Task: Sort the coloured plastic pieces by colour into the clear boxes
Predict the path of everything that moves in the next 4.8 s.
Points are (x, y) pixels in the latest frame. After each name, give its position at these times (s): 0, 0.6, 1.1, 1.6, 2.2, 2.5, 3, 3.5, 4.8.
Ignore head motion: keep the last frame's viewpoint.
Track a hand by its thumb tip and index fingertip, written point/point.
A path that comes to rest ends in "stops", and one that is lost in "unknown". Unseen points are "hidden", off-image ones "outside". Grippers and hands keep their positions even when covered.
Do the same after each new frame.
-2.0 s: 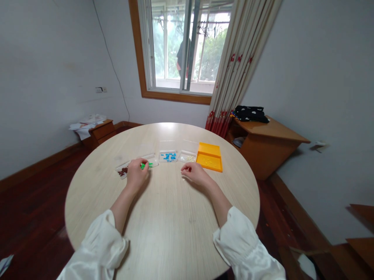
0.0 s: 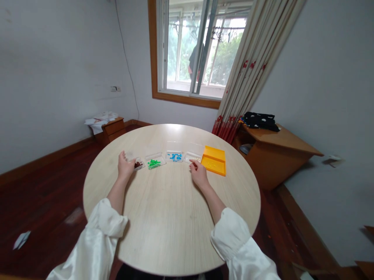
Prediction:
small clear box for brown pieces: (137, 164) (134, 172) (132, 185) (129, 190) (134, 187) (133, 185) (130, 182) (130, 181) (129, 168)
clear box for green pieces: (155, 162) (155, 162) (155, 162) (155, 162) (155, 162) (155, 162) (150, 163) (149, 163) (149, 170)
brown plastic pieces: (138, 165) (132, 173) (130, 189) (126, 192) hidden hidden hidden hidden hidden
green plastic pieces: (154, 163) (154, 163) (154, 163) (154, 163) (154, 163) (154, 163) (154, 163) (148, 164) (147, 171)
left hand: (134, 158)/(125, 151) (128, 173)/(135, 164) (127, 187)/(140, 175) (131, 193)/(140, 178) (139, 191)/(141, 180) (137, 191)/(140, 181) (136, 191)/(139, 180) (135, 190)/(138, 180) (142, 177)/(142, 169)
right hand: (192, 164)/(188, 161) (182, 179)/(177, 175) (157, 195)/(152, 178) (143, 194)/(137, 182) (143, 196)/(136, 184) (149, 175)/(143, 152) (155, 167)/(143, 146) (155, 170)/(149, 160) (166, 165)/(168, 154)

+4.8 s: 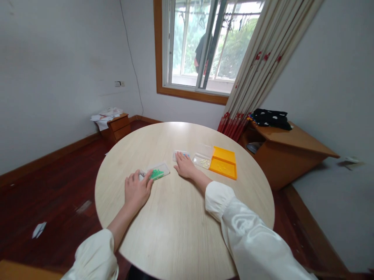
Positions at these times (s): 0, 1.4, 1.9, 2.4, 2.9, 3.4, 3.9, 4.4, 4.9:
clear box of white pieces: (202, 161) (202, 161) (202, 161) (202, 161) (202, 161) (202, 161) (219, 154) (233, 168) (233, 168)
yellow plastic case: (224, 163) (220, 162) (224, 162) (221, 168) (222, 168) (237, 175) stops
right hand: (174, 167)/(176, 155) (218, 151)/(222, 145) (233, 159)/(240, 152) (244, 158)/(239, 153) (218, 173)/(222, 163) (203, 171)/(205, 155) (217, 160)/(219, 149) (205, 165)/(206, 152) (181, 164)/(179, 152)

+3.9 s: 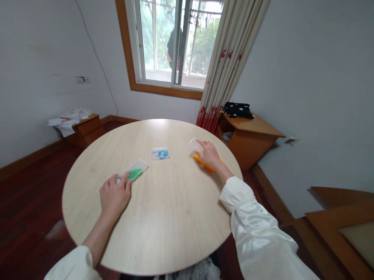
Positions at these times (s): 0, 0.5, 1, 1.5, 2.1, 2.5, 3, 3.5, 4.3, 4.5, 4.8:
small clear box for brown pieces: (119, 180) (119, 179) (117, 181) (119, 180) (123, 179) (132, 183) (132, 184) (163, 198) (215, 145) stops
clear box for green pieces: (137, 171) (137, 171) (137, 171) (137, 171) (143, 172) (157, 169) (208, 147) (213, 149) stops
clear box of blue pieces: (161, 154) (161, 154) (162, 158) (208, 154) stops
clear box of white pieces: (196, 146) (209, 157) stops
green plastic pieces: (135, 173) (135, 173) (135, 173) (135, 173) (141, 175) (155, 170) (209, 147) (216, 149) hidden hidden hidden
left hand: (128, 181)/(127, 173) (129, 181)/(127, 173) (128, 181)/(126, 173) (130, 181)/(127, 173) (131, 183)/(133, 174) (134, 187)/(134, 176) (131, 188)/(131, 172) (163, 202)/(154, 170) (151, 174)/(149, 158) (157, 172)/(153, 158) (158, 175)/(155, 164)
right hand: (195, 152)/(196, 142) (185, 158)/(185, 146) (162, 160)/(159, 149) (208, 154)/(209, 146) (183, 162)/(182, 144) (158, 175)/(152, 162) (205, 151)/(208, 139) (165, 209)/(152, 200) (190, 156)/(191, 140) (174, 170)/(177, 154) (170, 172)/(172, 161)

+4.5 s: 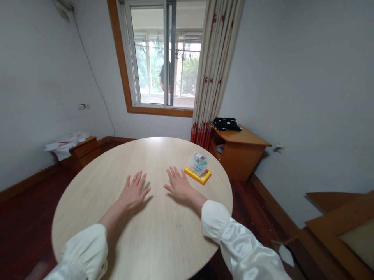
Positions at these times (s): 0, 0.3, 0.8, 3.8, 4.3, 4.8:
small clear box for brown pieces: (200, 159) (200, 159) (200, 159) (200, 158) (151, 156) (127, 158)
clear box for green pieces: (199, 163) (199, 163) (199, 163) (199, 162) (151, 160) (127, 162)
clear box of blue pieces: (198, 166) (198, 166) (198, 166) (198, 166) (152, 165) (128, 166)
clear box of white pieces: (198, 170) (198, 170) (198, 170) (198, 170) (152, 169) (129, 170)
yellow plastic case: (198, 175) (198, 175) (198, 175) (198, 175) (151, 173) (128, 174)
right hand: (164, 185)/(167, 169) (161, 187)/(164, 176) unknown

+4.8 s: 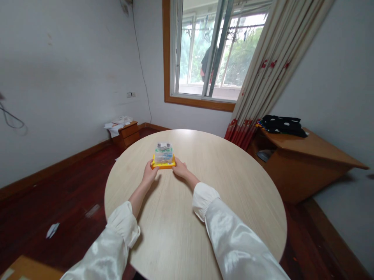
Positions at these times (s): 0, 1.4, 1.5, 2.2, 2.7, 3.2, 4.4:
small clear box for brown pieces: (164, 147) (180, 163) (186, 174) (186, 176) (190, 178) (191, 174) (193, 169)
yellow plastic case: (164, 163) (173, 164) stops
left hand: (158, 167)/(156, 160) (183, 167)/(179, 157) (190, 176)/(186, 170) (188, 173)/(182, 168) (191, 178)/(188, 170) (185, 179)/(187, 170) (185, 174)/(182, 168)

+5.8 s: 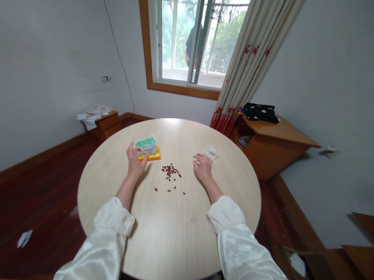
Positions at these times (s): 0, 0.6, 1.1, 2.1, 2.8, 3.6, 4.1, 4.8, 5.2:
clear box for green pieces: (145, 143) (145, 146) (168, 158) (169, 166) (173, 160) (173, 155) (174, 156) (184, 152) (184, 152)
brown plastic pieces: (171, 172) (171, 172) (171, 172) (171, 172) (171, 172) (171, 172) (171, 172) (178, 171) (179, 171)
green plastic pieces: (145, 142) (145, 145) (167, 158) (167, 165) (172, 165) (170, 173) (170, 173) (172, 176) (175, 176)
left hand: (148, 154)/(142, 148) (139, 153)/(139, 146) (157, 161)/(161, 157) (172, 165)/(169, 155) (170, 166)/(168, 154) (165, 160)/(160, 150) (168, 162)/(165, 156) (182, 184)/(176, 171) (178, 179)/(172, 167)
right hand: (196, 161)/(192, 157) (193, 162)/(188, 158) (179, 165)/(179, 153) (174, 169)/(170, 164) (188, 161)/(182, 159) (190, 158)/(194, 150) (177, 165)/(175, 166) (190, 162)/(186, 160) (189, 162)/(186, 156)

